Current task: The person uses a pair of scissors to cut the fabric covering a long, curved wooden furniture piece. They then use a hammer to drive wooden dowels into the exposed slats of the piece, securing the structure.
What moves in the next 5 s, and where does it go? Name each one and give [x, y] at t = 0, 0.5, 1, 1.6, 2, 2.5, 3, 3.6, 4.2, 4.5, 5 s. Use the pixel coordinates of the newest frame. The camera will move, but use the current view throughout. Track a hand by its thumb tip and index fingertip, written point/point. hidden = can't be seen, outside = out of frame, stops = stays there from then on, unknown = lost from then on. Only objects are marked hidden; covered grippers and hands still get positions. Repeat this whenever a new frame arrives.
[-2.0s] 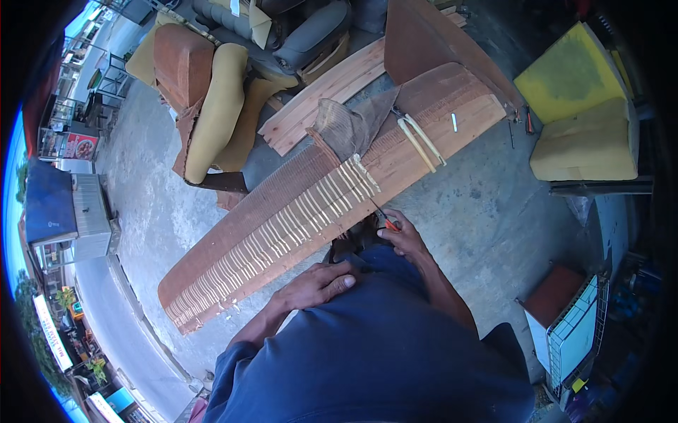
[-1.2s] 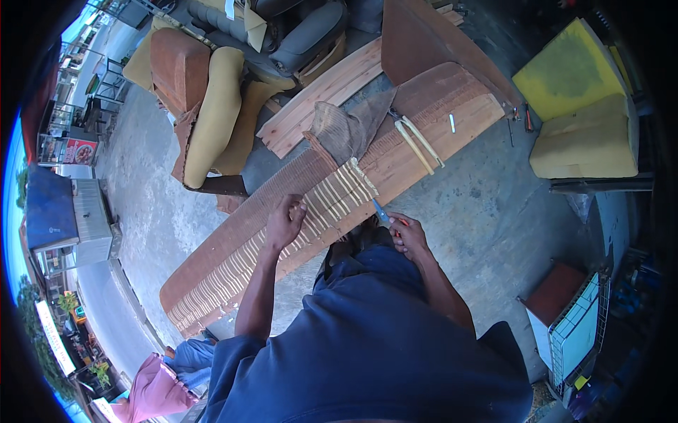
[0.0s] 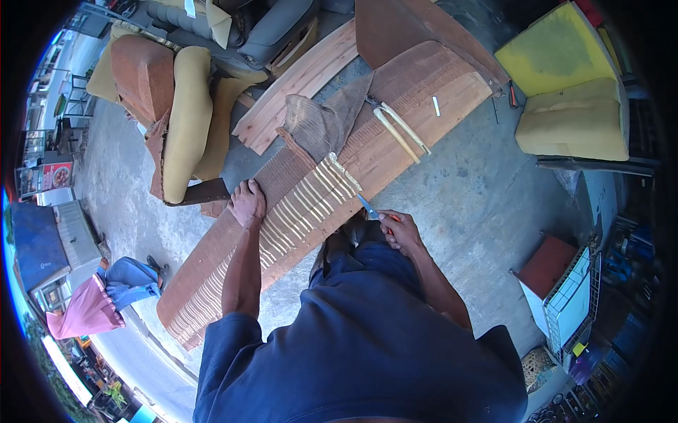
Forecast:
orange-handled scissors: [375, 215] [372, 210] [376, 207] [379, 213] [376, 214] [364, 206] [363, 206] [361, 212] [456, 130] [392, 191] [376, 182]
left hand: [251, 180]/[247, 183] [257, 184]/[255, 190] [259, 184]/[257, 190] [257, 184]/[253, 189] [256, 183]/[251, 188] [259, 187]/[253, 190] [258, 188]/[253, 190] [258, 189]/[253, 192] [262, 199]/[253, 198] [358, 196]/[345, 192] [344, 204]/[341, 202]
right hand: [381, 216]/[375, 213] [372, 215]/[370, 214] [377, 208]/[376, 201] [381, 215]/[376, 214] [379, 213]/[376, 211] [363, 202]/[367, 212] [361, 202]/[365, 214] [362, 212]/[357, 221] [421, 169]/[424, 182] [394, 190]/[402, 194] [378, 179]/[390, 176]

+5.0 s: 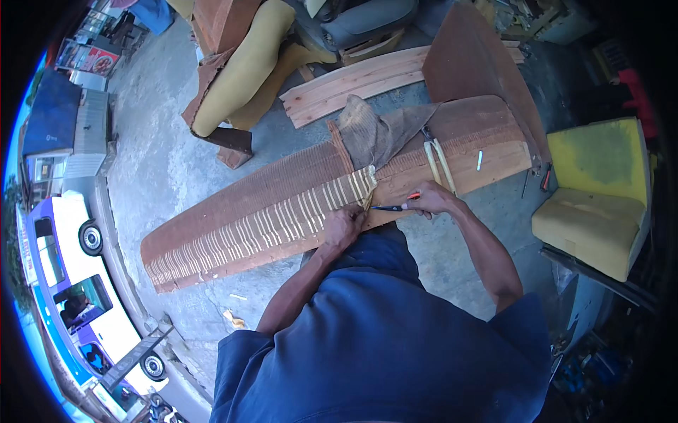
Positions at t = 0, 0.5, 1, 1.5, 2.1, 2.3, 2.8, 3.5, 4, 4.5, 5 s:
orange-handled scissors: [399, 207] [406, 197] [404, 199] [392, 201] [388, 210] [388, 206] [393, 207] [420, 181] [416, 169] [416, 169] [421, 140]
left hand: [363, 213]/[360, 211] [354, 244]/[351, 241] [343, 249]/[340, 244] [326, 241]/[324, 239] [309, 256]/[310, 254] [308, 249]/[311, 254] [303, 257]/[299, 254] [287, 255]/[299, 264] [350, 312]/[351, 309] [296, 350]/[307, 343] [295, 356]/[303, 348]
right hand: [403, 206]/[414, 208] [408, 201]/[409, 192] [406, 211]/[406, 192] [391, 206]/[394, 196] [387, 214]/[393, 203] [392, 207]/[395, 199] [397, 209]/[396, 201] [424, 186]/[420, 173] [397, 201]/[395, 183] [358, 223]/[354, 210] [427, 152]/[415, 134]

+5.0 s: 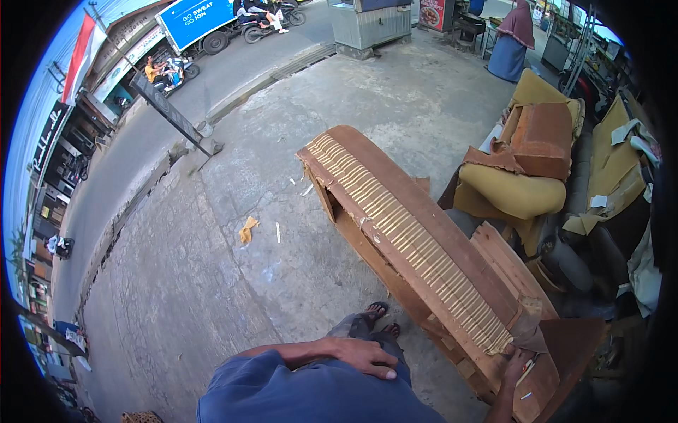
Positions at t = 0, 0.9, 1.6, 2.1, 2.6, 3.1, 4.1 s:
orange-handled scissors: [521, 353] [344, 282] [305, 195] [316, 177] [312, 181] [311, 179] [317, 182]
left hand: [394, 375]/[383, 371] [270, 278]/[270, 286] [250, 179]/[255, 186] [341, 143]/[349, 136] [348, 146]/[356, 139] stops
right hand: [512, 361]/[520, 347] [338, 290]/[346, 278] [307, 203]/[309, 202] [314, 183]/[315, 187] [310, 185]/[309, 189] [308, 182]/[306, 188] [306, 188]/[311, 190]

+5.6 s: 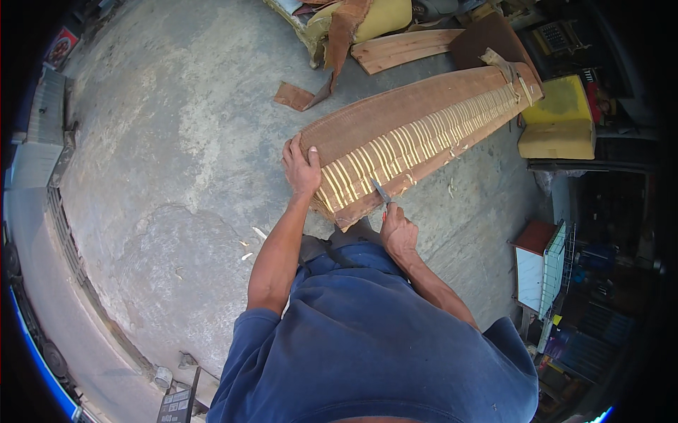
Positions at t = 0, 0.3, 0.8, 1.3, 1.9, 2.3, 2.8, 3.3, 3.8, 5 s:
orange-handled scissors: [385, 198] [383, 195] [381, 204] [391, 204] [391, 190] [385, 190] [390, 196] [385, 196] [400, 191] [404, 188]
left hand: [313, 149]/[298, 133] [312, 149]/[298, 133] [311, 150]/[299, 133] [307, 152]/[294, 135] [308, 151]/[296, 134] [306, 153]/[295, 136] [306, 153]/[295, 135] [302, 154]/[292, 136] stops
right hand: [385, 215]/[390, 210] [384, 215]/[389, 212] [379, 218]/[382, 212] [384, 218]/[387, 212] [387, 209]/[395, 207] [381, 212]/[386, 205] [385, 216]/[393, 210] [382, 210]/[385, 206] [398, 199]/[396, 206] [405, 189]/[403, 199]

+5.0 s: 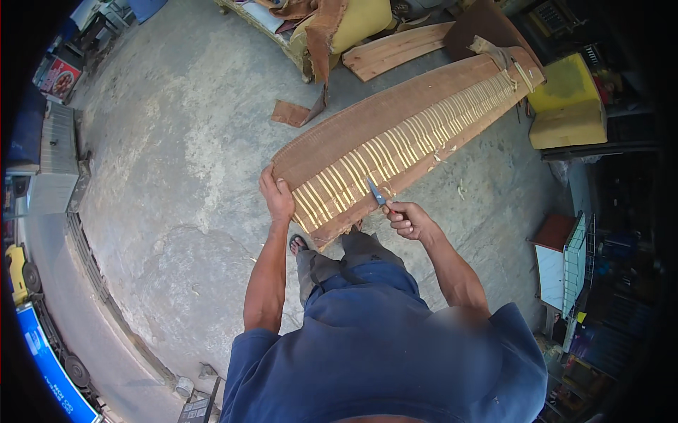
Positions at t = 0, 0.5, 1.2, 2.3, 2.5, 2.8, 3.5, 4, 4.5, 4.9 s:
orange-handled scissors: [381, 201] [382, 190] [387, 195] [394, 189] [390, 177] [420, 177] [440, 107] stops
pincers with long cream handles: [522, 74] [522, 74] [522, 74] [522, 74] [522, 74] [522, 74] [522, 74] [522, 74] [512, 87] [458, 124]
left hand: [280, 180]/[269, 163] [278, 178]/[268, 161] [274, 181]/[266, 163] [274, 183]/[265, 166] [273, 184]/[265, 166] [273, 186]/[264, 168] [415, 192]/[411, 200] [473, 194]/[465, 206] [439, 206]/[433, 213] [299, 169]/[293, 165]
right hand: [387, 201]/[385, 212] [380, 198]/[384, 204] [391, 197]/[387, 207] [399, 192]/[397, 200] [385, 180]/[389, 188] [406, 183]/[413, 183] [499, 82]/[504, 78] [510, 85]/[520, 84] [506, 88]/[506, 90] [445, 153]/[436, 148]

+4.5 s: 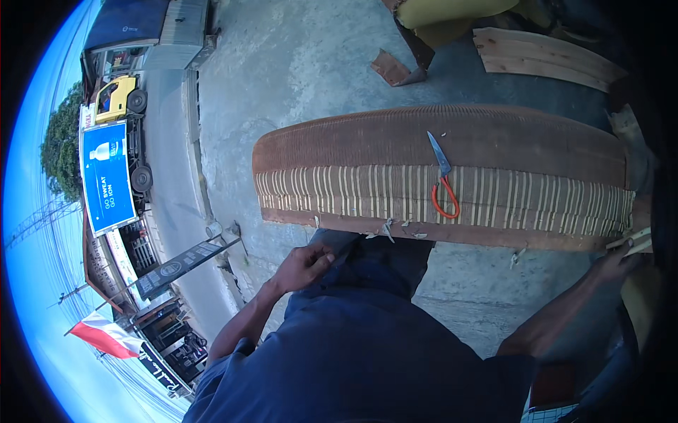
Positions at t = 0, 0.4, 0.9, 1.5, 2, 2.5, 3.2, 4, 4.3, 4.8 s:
pincers with long cream handles: [634, 242] [377, 220] [299, 224] [317, 228] [300, 221] [299, 216] [298, 217] [299, 214] [312, 220] [292, 213]
left hand: [330, 262]/[330, 261] [279, 147]/[279, 141] [304, 130]/[304, 118] stops
right hand: [629, 234]/[630, 236] [402, 229]/[406, 215] [329, 234]/[349, 224] [346, 230]/[355, 239] [326, 231]/[346, 222] [328, 218]/[337, 232] [324, 227]/[343, 220] [326, 218]/[338, 229] [333, 231]/[346, 236] [318, 225]/[335, 218]

